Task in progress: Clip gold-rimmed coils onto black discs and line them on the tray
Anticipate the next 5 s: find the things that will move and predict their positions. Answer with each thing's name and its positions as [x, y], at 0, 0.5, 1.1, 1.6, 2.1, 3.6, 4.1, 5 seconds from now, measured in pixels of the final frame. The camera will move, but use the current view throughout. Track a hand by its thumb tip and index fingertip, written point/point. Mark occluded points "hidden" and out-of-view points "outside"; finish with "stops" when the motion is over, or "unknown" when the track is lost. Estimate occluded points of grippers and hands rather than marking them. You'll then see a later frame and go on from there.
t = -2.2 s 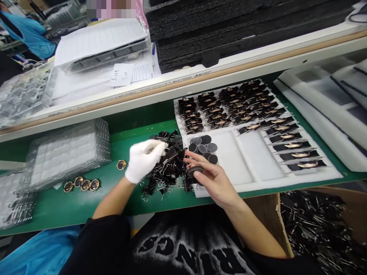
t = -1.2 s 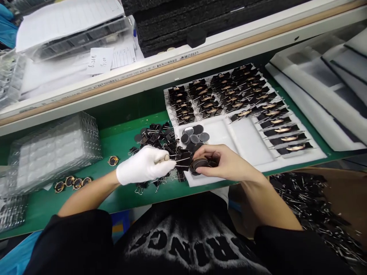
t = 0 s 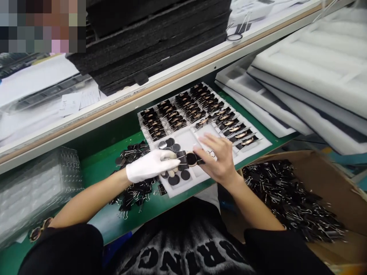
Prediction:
gold-rimmed coil with black disc: [192, 159] [208, 125] [206, 126] [207, 125] [205, 123] [205, 126] stops
black binder clip: [182, 160] [201, 128] [199, 129] [201, 128] [199, 126] [199, 128] [200, 129] [201, 131]
left hand: [183, 160]/[175, 169] [203, 133]/[196, 132] [200, 135]/[191, 133] [203, 133]/[194, 129] [202, 132]/[193, 129] [199, 136]/[191, 130] [198, 136]/[190, 130] [206, 121]/[200, 120]
right hand: [199, 155]/[195, 148] [210, 156]/[209, 149] [210, 156]/[207, 153] [210, 156]/[207, 154] [211, 156]/[207, 154] [198, 151]/[200, 141] [209, 146]/[203, 139] [240, 122]/[229, 110]

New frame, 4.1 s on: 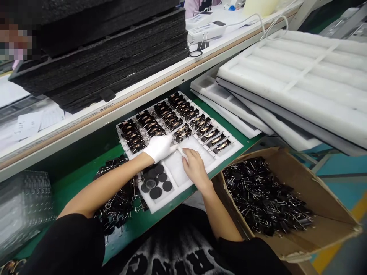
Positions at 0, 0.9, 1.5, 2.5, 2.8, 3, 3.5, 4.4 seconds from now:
left hand: [177, 145]/[170, 140] [183, 131]/[178, 130] [182, 131]/[179, 129] [181, 132]/[180, 128] [183, 132]/[180, 129] [181, 130]/[174, 131] [182, 132]/[181, 129] [181, 131]/[180, 130]
right hand: [187, 156]/[182, 149] [213, 129]/[204, 118] [208, 129]/[200, 120] [184, 137]/[179, 138] [191, 140]/[183, 140] [192, 152]/[184, 146] [183, 152]/[182, 142] [187, 148]/[184, 141]

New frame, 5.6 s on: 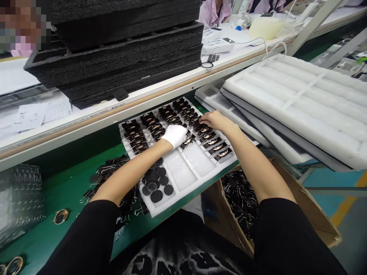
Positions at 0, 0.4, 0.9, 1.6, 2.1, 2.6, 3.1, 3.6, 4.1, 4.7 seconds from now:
bunch of gold-rimmed coils: [4, 269] [4, 269] [4, 269] [4, 269] [4, 269] [4, 269] [4, 269] [4, 269] [26, 264] [16, 255]
left hand: [185, 135]/[182, 135] [185, 135]/[182, 135] [186, 135]/[183, 135] [187, 135]/[184, 136] [187, 137]/[185, 136] [186, 137]/[184, 135] [132, 178]/[136, 171] outside outside [70, 215]/[72, 205]
right hand: [200, 122]/[198, 124] [203, 122]/[199, 121] [192, 141]/[191, 139] [191, 140]/[191, 140] [193, 140]/[191, 140] [193, 141]/[190, 138] [194, 150]/[185, 142] [168, 175]/[161, 165] [152, 192]/[142, 182] [157, 193]/[152, 185]

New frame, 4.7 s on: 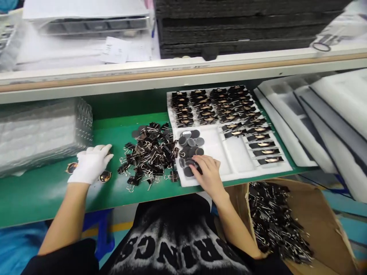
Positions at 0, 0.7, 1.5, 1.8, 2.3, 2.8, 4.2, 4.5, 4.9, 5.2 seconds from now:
gold-rimmed coil: hidden [108, 148] [173, 158] [180, 161] [190, 166] [199, 158] [194, 151] [194, 154] [200, 155] [183, 165]
black disc: hidden [197, 156] [190, 168] [190, 167] [190, 164] [199, 156] [194, 150] [195, 154] [200, 154] [183, 165]
black binder clip: hidden hidden hidden hidden hidden [171, 135] [185, 157] [189, 160] [197, 164] [185, 175]
left hand: [111, 154]/[111, 148] [115, 149]/[106, 136] [177, 162]/[179, 146] [193, 180]/[195, 162] [170, 135]/[172, 131] [173, 131]/[167, 135] [181, 165]/[170, 174] [180, 169]/[170, 175] [160, 133]/[149, 138] [168, 141]/[155, 156]
right hand: [193, 165]/[190, 158] [199, 156]/[198, 149] [193, 165]/[192, 160] [182, 171]/[188, 165] [192, 163]/[189, 157] [203, 157]/[199, 153] [198, 147]/[191, 146] [199, 149]/[193, 149] [202, 151]/[197, 153] [186, 162]/[178, 158]

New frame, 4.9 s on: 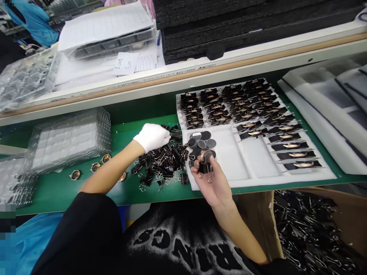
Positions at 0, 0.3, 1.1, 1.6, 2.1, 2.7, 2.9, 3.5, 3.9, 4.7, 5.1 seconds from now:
gold-rimmed coil: [208, 157] [189, 168] [209, 169] [209, 175] [214, 173] [259, 135] [260, 136] [262, 136] [263, 138] hidden hidden
black disc: [209, 157] [189, 168] [209, 168] [209, 174] hidden hidden hidden hidden hidden hidden hidden
black binder clip: [206, 167] [191, 179] hidden hidden hidden hidden hidden hidden hidden hidden hidden
black binder clip: hidden [180, 154] [189, 167] [196, 179] [202, 170] [250, 137] [252, 138] hidden hidden hidden hidden
left hand: [169, 135]/[159, 141] [174, 144]/[162, 158] [178, 171]/[163, 174] [188, 183]/[170, 184] [199, 163]/[190, 179] [251, 142]/[241, 139] [256, 143]/[244, 139] [259, 141]/[248, 137] [256, 141]/[248, 137] [116, 147]/[118, 143] [126, 184]/[123, 172]
right hand: [211, 154]/[206, 155] [192, 165]/[184, 161] [205, 171]/[201, 166] [207, 184]/[206, 183] [216, 173]/[210, 174] [250, 167]/[249, 159] [250, 167]/[246, 160] [248, 166]/[242, 161] [248, 167]/[242, 161] [245, 152]/[239, 139] [209, 154]/[208, 151]

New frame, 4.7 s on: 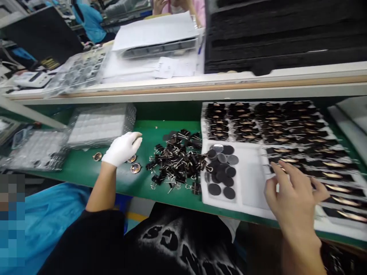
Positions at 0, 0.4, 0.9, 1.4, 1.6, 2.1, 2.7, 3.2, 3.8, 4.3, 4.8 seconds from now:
gold-rimmed coil: [135, 168] [134, 170] [140, 162] [208, 169] [204, 170] [208, 183] [219, 180] [222, 181] [216, 190] [240, 182] [233, 168]
black disc: hidden [231, 170] [238, 171] [210, 168] [205, 168] [209, 182] [217, 179] [220, 180] [213, 186] [235, 179] [229, 167]
black binder clip: hidden hidden hidden hidden hidden hidden hidden [186, 135] [215, 174] [222, 174] [220, 168]
left hand: [139, 139]/[140, 137] [138, 175]/[138, 164] [143, 158]/[144, 154] [208, 164]/[216, 155] [210, 175]/[218, 159] [209, 189]/[218, 170] [182, 137]/[178, 136] [186, 133]/[186, 130] [206, 171]/[195, 166] [212, 174]/[195, 169] [214, 171]/[205, 180]
right hand: [273, 178]/[269, 163] [229, 169]/[228, 166] [241, 169]/[243, 169] [219, 184]/[212, 175] [215, 186]/[208, 176] [211, 186]/[211, 179] [221, 179]/[219, 175] [226, 178]/[222, 175] [214, 191]/[211, 187] [237, 181]/[233, 178] [235, 166]/[229, 165]

